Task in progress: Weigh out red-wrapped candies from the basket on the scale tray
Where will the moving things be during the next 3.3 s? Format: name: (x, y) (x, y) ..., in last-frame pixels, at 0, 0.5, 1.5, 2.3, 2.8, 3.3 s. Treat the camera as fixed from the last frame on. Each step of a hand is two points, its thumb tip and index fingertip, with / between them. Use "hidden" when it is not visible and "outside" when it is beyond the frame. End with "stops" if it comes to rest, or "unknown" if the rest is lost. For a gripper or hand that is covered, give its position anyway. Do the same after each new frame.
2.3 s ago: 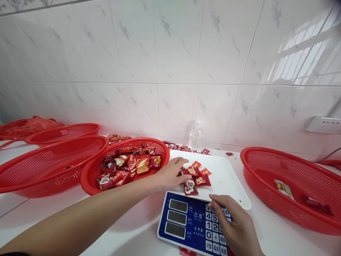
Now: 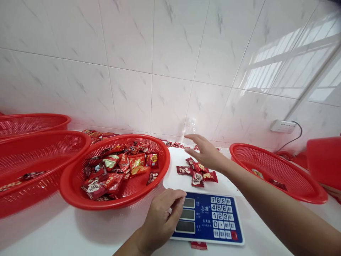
bunch of red candy packets: (200, 176) (197, 174) hidden (185, 212) (185, 213) (187, 215)
left hand: (181, 203)/(187, 199) (185, 209)/(191, 205) (174, 186)/(198, 194) (187, 198)/(194, 192) (185, 199)/(193, 193) (187, 202)/(195, 196)
right hand: (186, 150)/(185, 136) (189, 183)/(186, 165) (181, 194)/(175, 188) (211, 178)/(206, 167) (186, 171)/(187, 158) (179, 175)/(180, 170)

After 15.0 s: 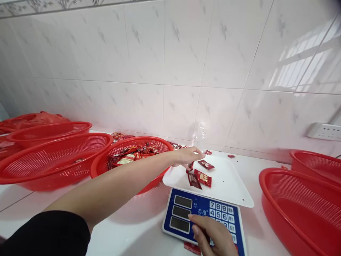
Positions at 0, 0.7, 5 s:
left hand: (208, 157)/(203, 156) (202, 251)/(208, 248) (183, 160)/(182, 156)

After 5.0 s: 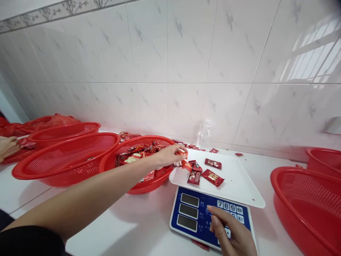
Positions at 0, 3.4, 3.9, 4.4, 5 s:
maroon candy packet: (213, 164) (213, 164) (213, 164) (213, 164) (205, 176)
small orange candy: (186, 165) (200, 160) stops
maroon packet with white lettering: hidden hidden hidden (137, 149) (167, 187)
red and gold packet with white circle: hidden hidden hidden (147, 155) (178, 200)
left hand: (188, 158)/(187, 154) (132, 184)/(128, 175) (134, 187)/(136, 184) (147, 153)/(146, 148) (173, 192)/(172, 182)

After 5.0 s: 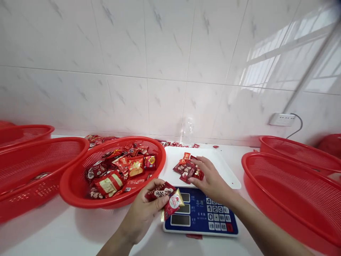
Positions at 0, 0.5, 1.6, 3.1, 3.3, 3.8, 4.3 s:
maroon candy packet: (198, 173) (192, 167) hidden hidden hidden hidden hidden
maroon packet with white lettering: (160, 193) (168, 202) (169, 200) (170, 199) (170, 199) (172, 198) (187, 169)
red and gold packet with white circle: (173, 204) (179, 215) (180, 214) (180, 214) (180, 214) (177, 210) (198, 176)
left hand: (168, 197)/(164, 186) (176, 208)/(174, 197) (176, 205)/(175, 195) (177, 206)/(176, 195) (177, 206)/(176, 195) (173, 199)/(174, 199) (183, 213)/(184, 214)
right hand: (192, 178)/(191, 161) (186, 170)/(188, 160) (257, 165)/(256, 159) unknown

